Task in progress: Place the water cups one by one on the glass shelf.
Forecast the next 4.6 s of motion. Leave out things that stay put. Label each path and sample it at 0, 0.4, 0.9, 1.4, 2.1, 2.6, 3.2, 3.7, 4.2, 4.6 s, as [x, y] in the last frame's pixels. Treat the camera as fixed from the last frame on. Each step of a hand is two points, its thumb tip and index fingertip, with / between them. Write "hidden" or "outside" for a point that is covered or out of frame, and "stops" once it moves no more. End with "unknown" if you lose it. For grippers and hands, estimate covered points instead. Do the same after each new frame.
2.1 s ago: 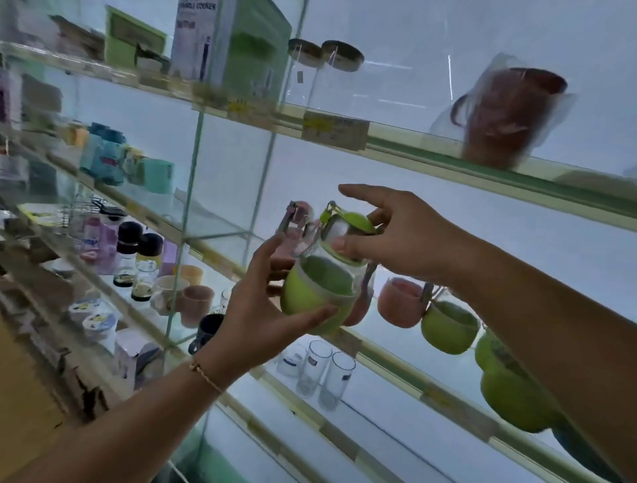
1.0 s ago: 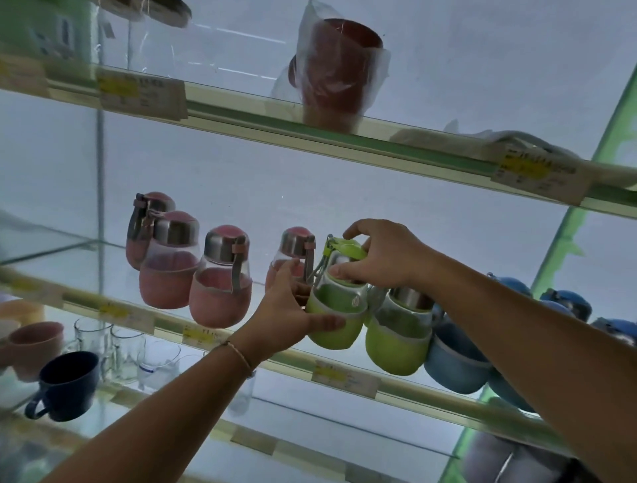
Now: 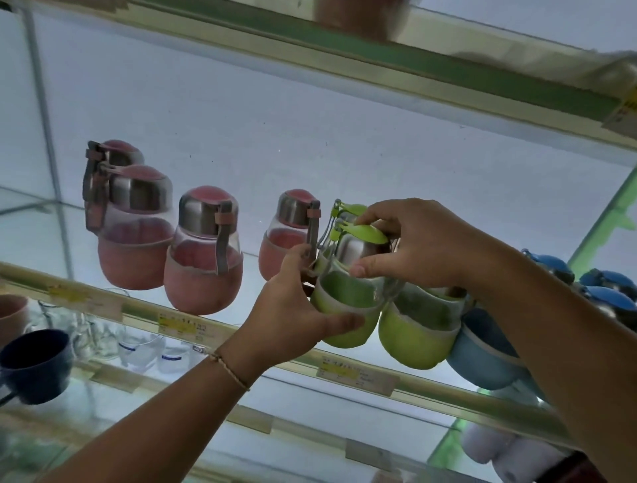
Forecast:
pink-sleeved glass bottle: [290, 235] [290, 235] [290, 235] [287, 237] [284, 236] [279, 233] [279, 231] [278, 233] [278, 230] [249, 238]
left hand: [363, 322]/[329, 251] [368, 322]/[332, 246] [351, 319]/[305, 236] [308, 297]/[296, 243] [315, 285]/[265, 232] [300, 278]/[263, 243] [299, 282]/[272, 238] [300, 281]/[273, 245] [303, 278]/[274, 245] [270, 285]/[286, 243]
right hand: [347, 270]/[350, 226] [349, 270]/[348, 223] [340, 183]/[322, 178] [315, 214]/[274, 193] [275, 204]/[272, 185] [285, 214]/[300, 204] [266, 204]/[274, 187] [263, 190]/[268, 196] [278, 190]/[283, 190] [262, 172]/[241, 154]

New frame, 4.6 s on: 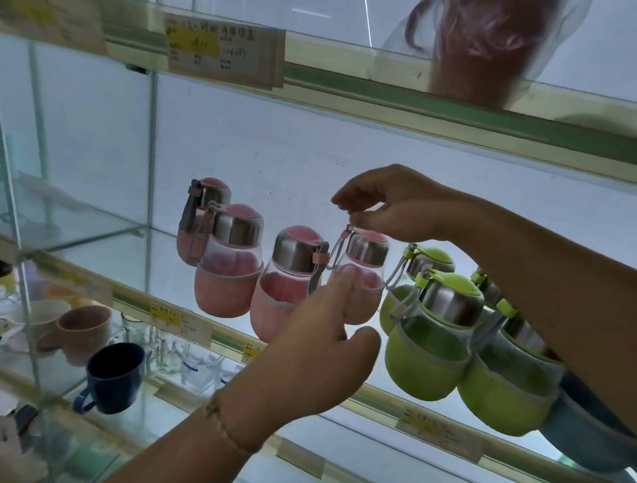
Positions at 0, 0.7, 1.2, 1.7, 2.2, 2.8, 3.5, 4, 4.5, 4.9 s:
pink-sleeved glass bottle with sticker: [289, 281] [299, 290] [333, 301] [350, 307] [356, 309] [357, 306] [356, 313] stops
pink-sleeved glass bottle: [230, 261] [230, 261] [230, 261] [230, 261] [230, 261] [230, 261] [230, 261] [228, 261] [241, 258] [274, 253]
left hand: [373, 332]/[384, 289] [277, 331]/[278, 314] [341, 337]/[294, 258] [350, 342]/[322, 264] [354, 339]/[318, 256] [356, 340]/[318, 258] [242, 289]/[239, 268] [222, 276]/[207, 270] [231, 276]/[222, 271] [270, 270]/[243, 273]
right hand: [351, 216]/[333, 198] [316, 260]/[289, 228] [320, 253]/[355, 249] [333, 255]/[380, 256] [339, 256]/[386, 259] [342, 256]/[383, 259] [290, 230]/[299, 205] [227, 234]/[231, 190] [225, 225]/[252, 209] [265, 228]/[284, 210]

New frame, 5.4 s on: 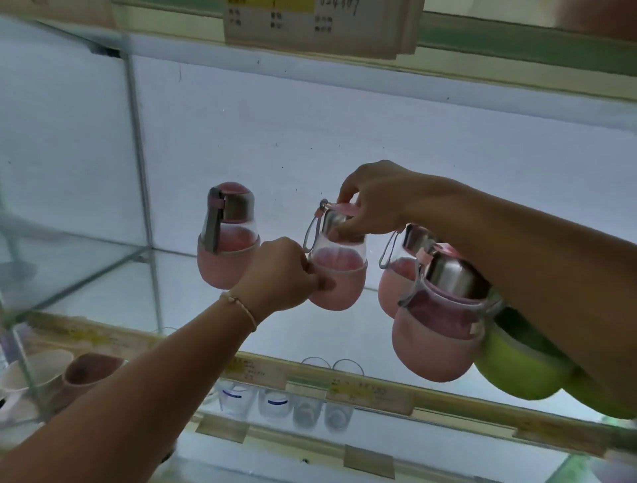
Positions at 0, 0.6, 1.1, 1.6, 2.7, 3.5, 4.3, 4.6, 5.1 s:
pink-sleeved glass bottle: [338, 258] [347, 259] [347, 258] [350, 262] stops
pink-sleeved glass bottle: [228, 236] [228, 236] [228, 236] [228, 236] [214, 242] [217, 245] [275, 287] [313, 299] [364, 311]
left hand: [334, 278]/[311, 285] [346, 278]/[323, 278] [338, 289]/[309, 265] [216, 250]/[204, 263] [212, 265]/[185, 244] [226, 278]/[201, 246] [278, 328]/[237, 263] [313, 343]/[263, 273] [365, 352]/[301, 279]
right hand: [324, 235]/[341, 212] [344, 232]/[349, 206] [336, 234]/[346, 200] [255, 209]/[245, 178] [194, 203]/[192, 177] [201, 214]/[198, 188] [263, 245]/[269, 216] [302, 252]/[302, 224] [353, 261]/[344, 230]

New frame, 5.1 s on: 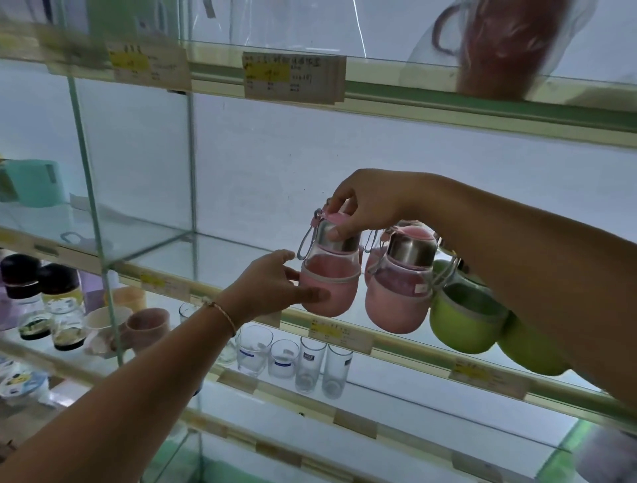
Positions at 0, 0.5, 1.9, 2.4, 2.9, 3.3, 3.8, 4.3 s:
left hand: [332, 295]/[300, 255] [341, 294]/[304, 250] [346, 298]/[299, 241] [348, 302]/[297, 243] [336, 298]/[288, 249] [314, 259]/[290, 229] [177, 272]/[152, 230] outside
right hand: [327, 232]/[327, 215] [334, 233]/[333, 216] [408, 248]/[403, 228] [405, 247]/[403, 226] [400, 243]/[405, 211] [392, 256]/[390, 228] [282, 292]/[301, 251] outside

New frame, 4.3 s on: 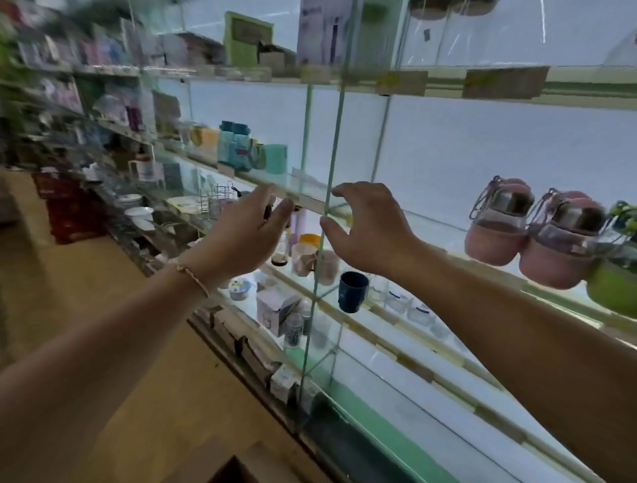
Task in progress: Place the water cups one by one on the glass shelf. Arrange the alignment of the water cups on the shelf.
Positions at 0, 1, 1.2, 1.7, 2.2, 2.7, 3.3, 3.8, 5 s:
brown cardboard box: [234, 466] [234, 466] [234, 466] [234, 466] [234, 466] [234, 466] [234, 466] outside outside
left hand: [291, 201]/[279, 201] [140, 269]/[108, 277] [105, 318]/[80, 339] [124, 425]/[101, 430] outside outside outside outside outside
right hand: [323, 217]/[333, 188] [172, 259]/[170, 236] [151, 296]/[147, 271] [163, 401]/[162, 373] outside/[219, 472] outside outside outside [221, 470]/[220, 454]

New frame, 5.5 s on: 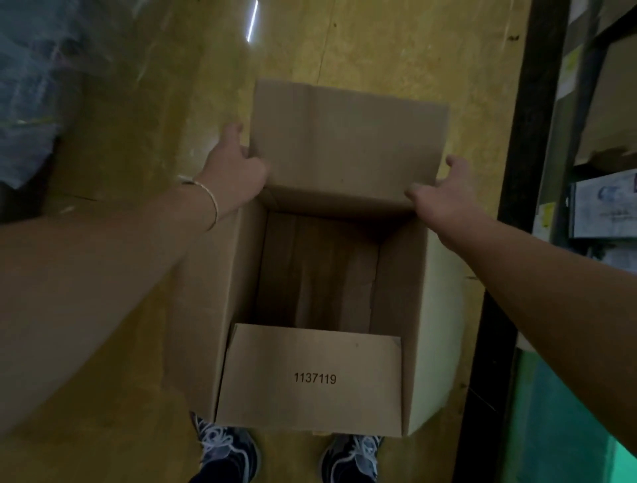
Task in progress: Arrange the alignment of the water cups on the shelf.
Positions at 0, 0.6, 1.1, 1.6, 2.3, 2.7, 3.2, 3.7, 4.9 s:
brown cardboard box: [320, 289] [320, 309] [314, 314] [311, 306] [301, 319] [348, 326] [349, 312] [348, 308] [286, 352]
left hand: [269, 164]/[240, 124] [239, 276]/[238, 203] [230, 321]/[247, 264] [192, 275]/[175, 263] [141, 285]/[120, 276] [282, 306]/[258, 336] [322, 301]/[313, 319] [319, 300]/[309, 317] [170, 355]/[161, 392]
right hand: [407, 185]/[448, 153] [412, 284]/[443, 231] [349, 331]/[361, 279] [262, 327]/[264, 271] [270, 349]/[277, 289] [348, 364]/[362, 309] [434, 321]/[453, 305] [447, 307]/[470, 296] [396, 365]/[384, 372]

